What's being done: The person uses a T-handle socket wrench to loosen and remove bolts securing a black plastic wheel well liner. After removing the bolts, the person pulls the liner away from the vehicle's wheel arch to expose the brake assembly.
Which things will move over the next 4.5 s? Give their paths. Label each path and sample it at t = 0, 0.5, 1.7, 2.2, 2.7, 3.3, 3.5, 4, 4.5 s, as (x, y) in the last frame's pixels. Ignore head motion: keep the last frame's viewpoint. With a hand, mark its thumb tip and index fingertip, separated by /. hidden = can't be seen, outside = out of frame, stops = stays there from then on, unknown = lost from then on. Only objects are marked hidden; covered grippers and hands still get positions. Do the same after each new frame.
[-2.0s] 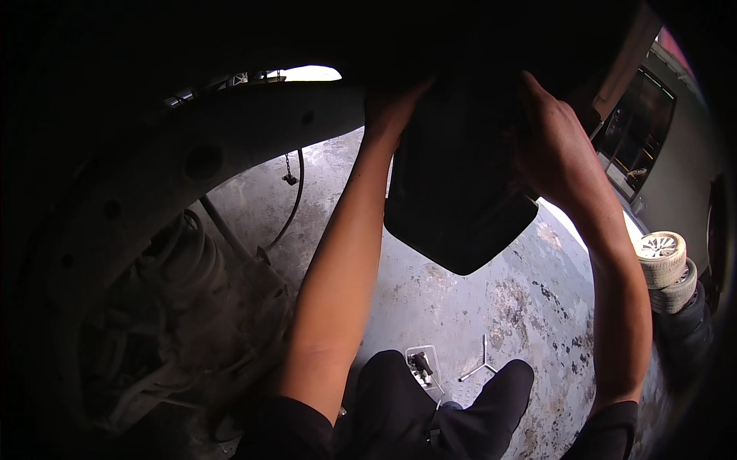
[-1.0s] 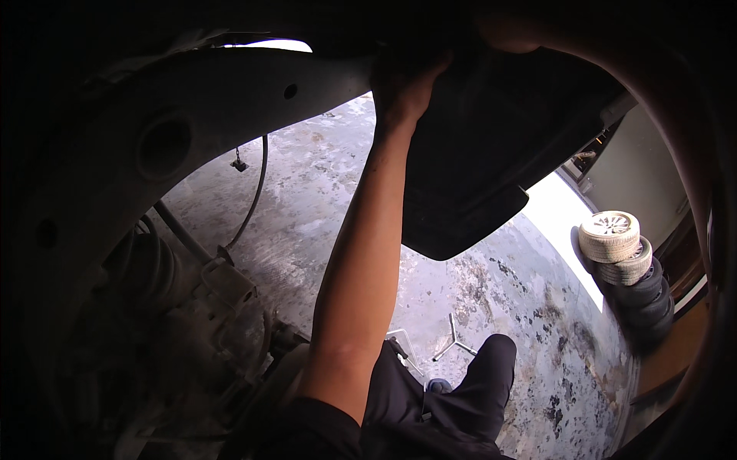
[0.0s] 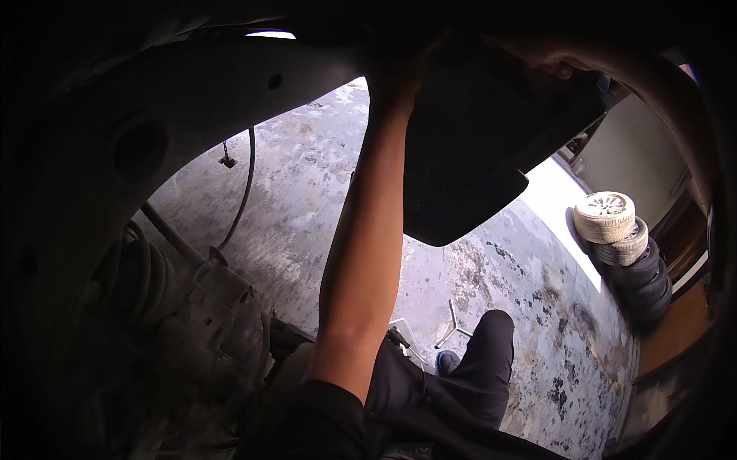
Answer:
blue plastic pry tool: (567, 71) (527, 106) (483, 123) (462, 127) (440, 132) (431, 127) (421, 124) (418, 132) (410, 142)
left hand: (443, 24)/(416, 7) (442, 24)/(405, 6) (417, 19)/(388, 8) (405, 23)/(369, 16) (407, 23)/(377, 19) (411, 26)/(384, 23) (416, 33)/(383, 24) (447, 53)/(423, 64) (422, 52)/(399, 53)
right hand: (484, 17)/(486, 34) (480, 32)/(482, 51) (445, 59)/(451, 84) (470, 72)/(466, 72) (437, 83)/(427, 104) (429, 68)/(427, 83) (436, 57)/(417, 87) (434, 73)/(410, 78) (418, 79)/(394, 80)

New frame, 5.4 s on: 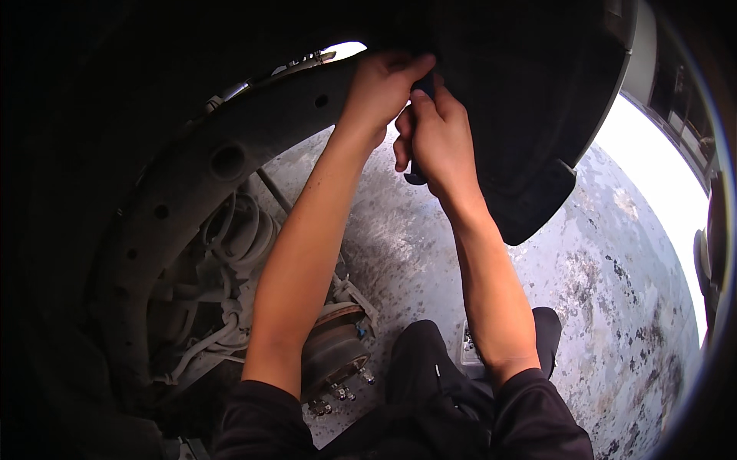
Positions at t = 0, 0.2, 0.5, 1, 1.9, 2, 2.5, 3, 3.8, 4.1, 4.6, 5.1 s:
blue plastic pry tool: (418, 136) (399, 127) (405, 132) (419, 149) (452, 125) (452, 126) (491, 102) (536, 76) (547, 37) hidden hidden hidden
left hand: (428, 58)/(420, 72) (414, 45)/(409, 64) (421, 31)/(410, 48) (376, 43)/(359, 51) (397, 11)/(388, 17) (394, 10)/(393, 15) (404, 14)/(400, 18) (400, 16)/(394, 14) (416, 16)/(399, 6) (404, 26)/(395, 7) (398, 12)/(384, 10) (392, 9)/(395, 9)
right hand: (414, 96)/(406, 94) (402, 85)/(393, 82) (400, 73)/(392, 77) (412, 91)/(402, 106) (436, 62)/(447, 84) (435, 60)/(445, 84) (463, 39)/(484, 54) (460, 32)/(482, 52) (461, 18)/(477, 30) outside/(490, 8) outside/(480, 0) outside/(486, 2)

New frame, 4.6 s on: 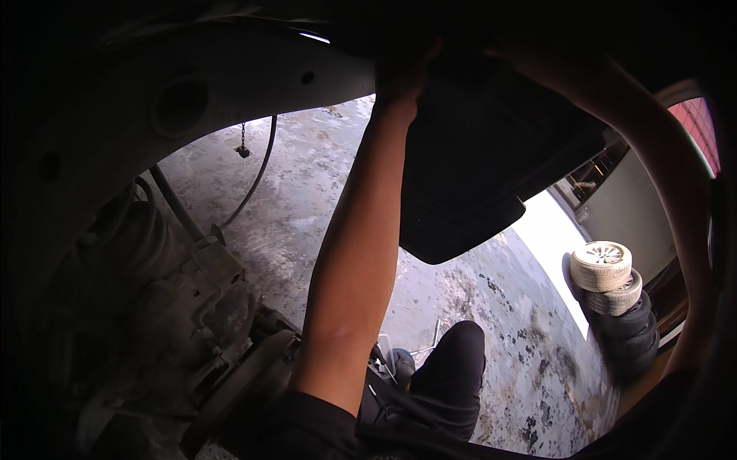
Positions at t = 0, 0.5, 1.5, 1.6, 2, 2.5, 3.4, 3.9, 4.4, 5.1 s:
blue plastic pry tool: hidden hidden (527, 143) (527, 149) (499, 152) (445, 105) (443, 153) (421, 151) (408, 150) (492, 158)
left hand: (439, 39)/(408, 26) (444, 36)/(422, 31) (439, 44)/(416, 35) (445, 47)/(420, 36) (445, 47)/(419, 34) (433, 54)/(436, 49) (435, 49)/(421, 55) (418, 45)/(410, 46) (421, 46)/(403, 41) (452, 63)/(447, 45)
right hand: (508, 56)/(518, 73) (509, 58)/(523, 77) (500, 76)/(503, 112) (505, 91)/(504, 125) (473, 95)/(474, 123) (446, 56)/(436, 63) (459, 82)/(451, 96) (446, 102)/(422, 110) (445, 87)/(427, 100) (468, 89)/(467, 105)

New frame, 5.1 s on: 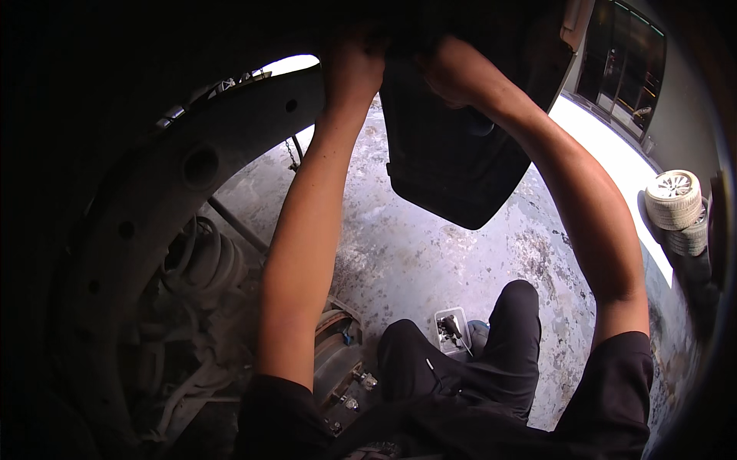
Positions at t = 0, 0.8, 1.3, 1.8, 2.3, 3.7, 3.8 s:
blue plastic pry tool: (466, 109) (495, 67) (484, 79) (471, 94) (488, 55) (511, 291) (508, 295)
left hand: (390, 39)/(378, 26) (396, 37)/(385, 28) (403, 40)/(391, 34) (395, 42)/(382, 32) (344, 30)/(309, 29) (350, 25)/(347, 26) (347, 24)/(344, 24)
right hand: (411, 56)/(420, 70) (458, 51)/(474, 62) (460, 37)/(453, 25) (402, 39)/(423, 70) (435, 38)/(446, 53) (496, 278)/(494, 294) (498, 281)/(493, 295)

